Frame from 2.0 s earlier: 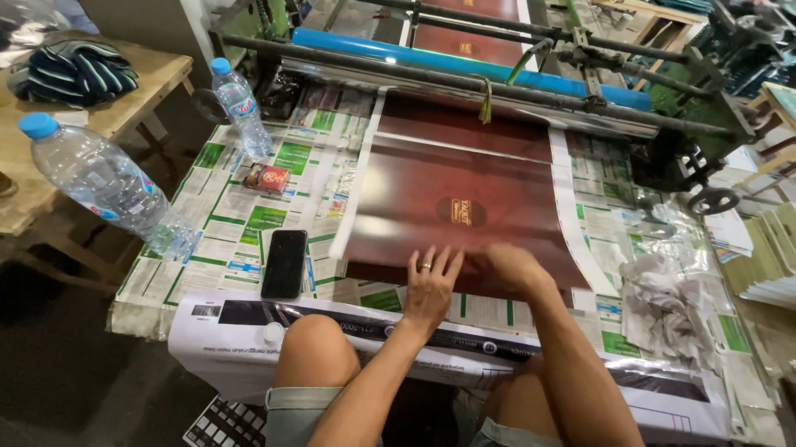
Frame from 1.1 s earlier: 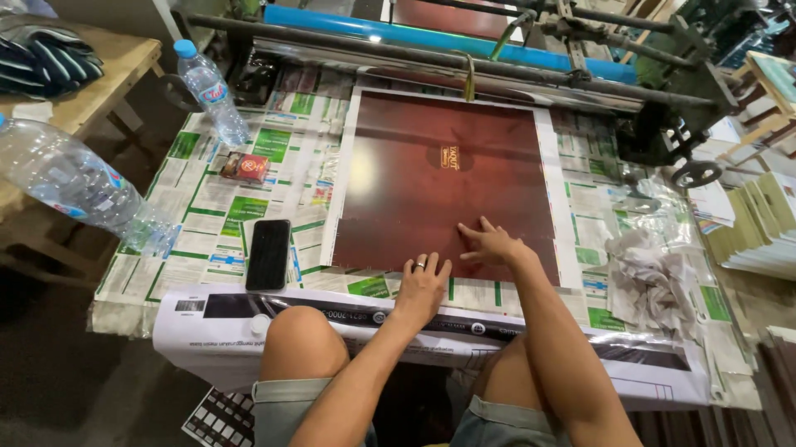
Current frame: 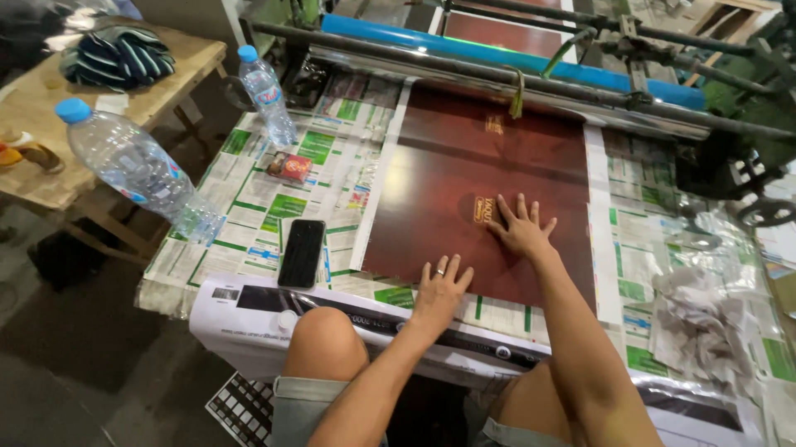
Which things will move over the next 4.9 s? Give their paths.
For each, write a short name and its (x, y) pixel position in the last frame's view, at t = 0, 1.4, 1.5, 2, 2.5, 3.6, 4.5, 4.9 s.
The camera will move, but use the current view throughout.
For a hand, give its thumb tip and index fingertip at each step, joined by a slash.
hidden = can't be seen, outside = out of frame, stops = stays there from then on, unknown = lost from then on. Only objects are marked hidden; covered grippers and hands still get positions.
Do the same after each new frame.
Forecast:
dark red printed sheet: (484, 210) (466, 185) (463, 183) (456, 161) (470, 23) stops
dark red printed sheet: hidden hidden hidden (462, 252) (484, 221) (485, 209) (484, 170) (483, 20)
dark red printed sheet: hidden hidden hidden hidden hidden hidden (468, 256) (486, 223)
left hand: (456, 289)/(469, 267) (465, 305)/(472, 286) (466, 305)/(472, 287) (465, 304)/(470, 286) (459, 296)/(467, 274) (473, 316)/(476, 286) (470, 306)/(479, 279) (468, 309)/(472, 290)
right hand: (488, 224)/(500, 196) (498, 289)/(501, 249) (496, 285)/(500, 245) (490, 252)/(500, 219) (495, 230)/(504, 204) (506, 294)/(492, 266) (491, 263)/(499, 229) (488, 239)/(497, 211)

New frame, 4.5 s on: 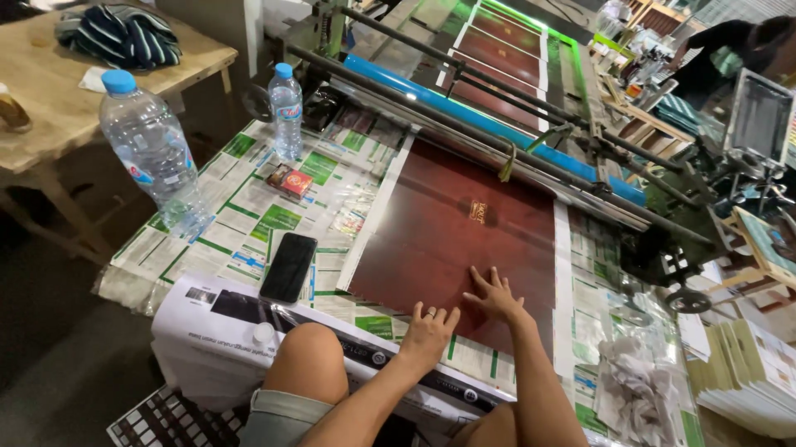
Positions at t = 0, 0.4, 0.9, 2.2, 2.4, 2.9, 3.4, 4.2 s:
dark red printed sheet: (478, 211) (499, 92) stops
dark red printed sheet: (442, 288) (463, 261) (467, 254) (477, 215) (483, 206) (486, 179) stops
dark red printed sheet: hidden hidden hidden (445, 290) (445, 290) (467, 252) (467, 254) (483, 241)
left hand: (442, 333)/(454, 309) (440, 336)/(446, 318) (438, 322)/(444, 310) (444, 336)/(449, 330) (444, 338)/(453, 321) (445, 333)/(450, 321) (440, 325)/(446, 316) (446, 353)/(457, 334)
right hand: (462, 298)/(472, 268) (462, 276)/(472, 252) (458, 294)/(472, 262) (460, 309)/(468, 277) (462, 292)/(473, 265) (463, 265)/(474, 242) (462, 316)/(470, 275) (486, 319)/(475, 299)

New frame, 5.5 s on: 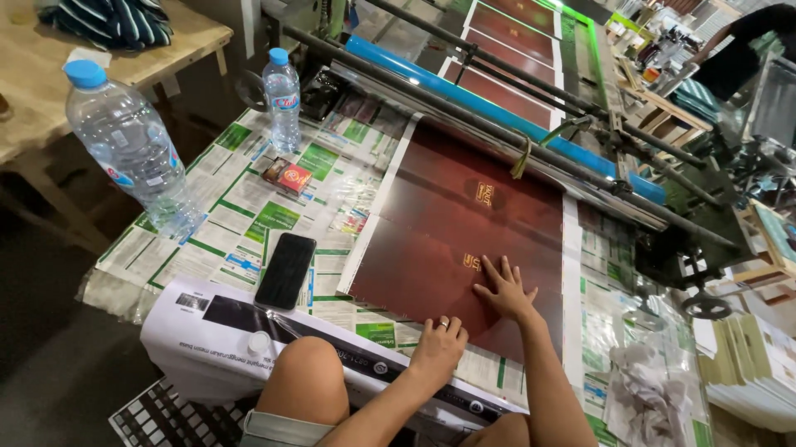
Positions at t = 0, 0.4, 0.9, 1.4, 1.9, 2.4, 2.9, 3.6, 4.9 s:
dark red printed sheet: (471, 263) (472, 259) (477, 254) (492, 244) (484, 232) (480, 209) (482, 197) (521, 65) (521, 65)
dark red printed sheet: hidden hidden hidden (454, 291) (454, 291) (454, 291) (454, 291) (471, 253) (496, 233)
left hand: (448, 354)/(457, 329) (454, 351)/(458, 337) (434, 329)/(449, 314) (461, 362)/(476, 338) (454, 366)/(468, 339) (455, 361)/(461, 337) (448, 355)/(458, 328) (451, 351)/(458, 328) (448, 365)/(462, 338)
right hand: (474, 290)/(484, 258) (476, 275)/(487, 250) (466, 334)/(471, 287) (522, 304)/(516, 284) (464, 351)/(467, 304) (468, 314)/(476, 276) (464, 294)/(477, 263) (470, 264)/(482, 241) (465, 326)/(462, 300)

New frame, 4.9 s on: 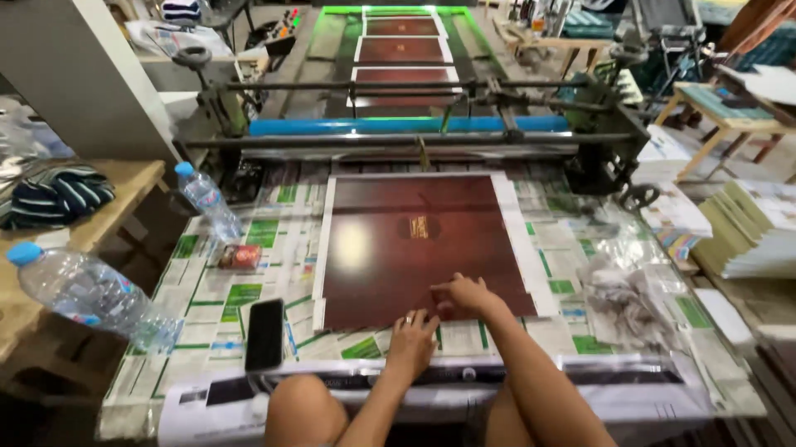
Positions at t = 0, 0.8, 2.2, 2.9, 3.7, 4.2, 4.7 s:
dark red printed sheet: (419, 227) (413, 212) (394, 100) (394, 100) (394, 100) hidden hidden
dark red printed sheet: hidden (418, 294) (398, 253) (402, 235) (400, 185) stops
dark red printed sheet: hidden hidden (409, 310) (409, 310) (427, 267) (426, 252) (416, 258)
left hand: (435, 354)/(436, 325) (437, 350)/(436, 333) (444, 352)/(445, 327) (434, 345)/(429, 317) (428, 340)/(432, 321) (422, 330)/(425, 309) (424, 327)/(425, 315)
right hand: (441, 315)/(431, 294) (433, 292)/(431, 266) (458, 294)/(448, 277) (435, 311)/(435, 286) (422, 270)/(426, 247) (427, 283)/(433, 257) (455, 339)/(434, 300)

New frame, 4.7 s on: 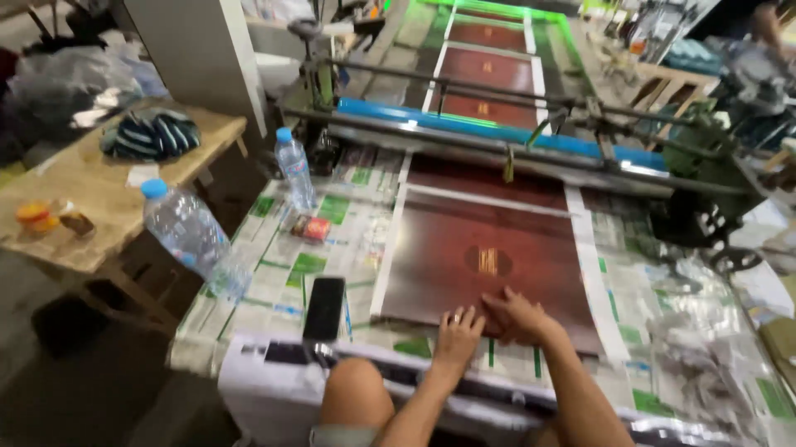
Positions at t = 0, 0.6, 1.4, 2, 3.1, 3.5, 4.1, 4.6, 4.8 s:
dark red printed sheet: (488, 261) (492, 233) (494, 205) (493, 99) (493, 99) (493, 99) hidden hidden hidden
dark red printed sheet: hidden (491, 280) (491, 280) (504, 249) (505, 230) (509, 209) (503, 182) stops
dark red printed sheet: hidden hidden hidden hidden (469, 296) (469, 296) (483, 258) (484, 249) (487, 248)
right hand: (504, 349)/(488, 305) (501, 304)/(494, 283) (486, 284)/(492, 259) (480, 278)/(492, 250) (496, 321)/(493, 289) (487, 308)/(489, 270) (484, 277)/(490, 251) (483, 264)/(490, 239) (480, 274)/(490, 246)

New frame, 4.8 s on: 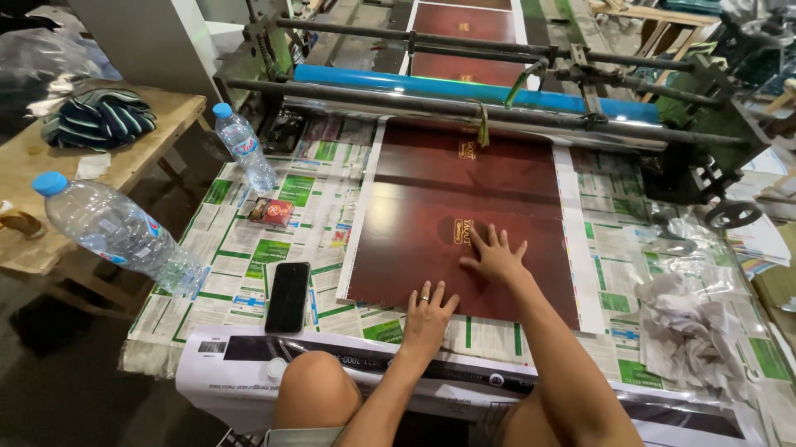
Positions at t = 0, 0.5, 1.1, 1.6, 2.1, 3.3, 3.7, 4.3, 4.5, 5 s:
dark red printed sheet: (463, 232) (459, 241) (463, 216) (458, 194) (461, 178) (462, 63) (462, 63) (462, 63) hidden hidden
dark red printed sheet: hidden hidden hidden (439, 268) (439, 268) (453, 237) (462, 218) (458, 204) (458, 197) (465, 182)
left hand: (443, 312)/(454, 295) (449, 307)/(461, 284) (455, 333)/(461, 304) (458, 337)/(461, 304) (450, 323)/(457, 301) (446, 307)/(460, 285) (455, 334)/(458, 307) (456, 329)/(459, 305) (459, 323)/(459, 305) (449, 316)/(457, 297)
right hand: (461, 259)/(471, 228) (492, 314)/(474, 277) (474, 318)/(471, 276) (464, 294)/(470, 254) (466, 267)/(473, 237) (489, 304)/(473, 269) (480, 309)/(472, 270) (465, 307)/(470, 264) (472, 299)/(474, 257) (468, 267)/(476, 237)

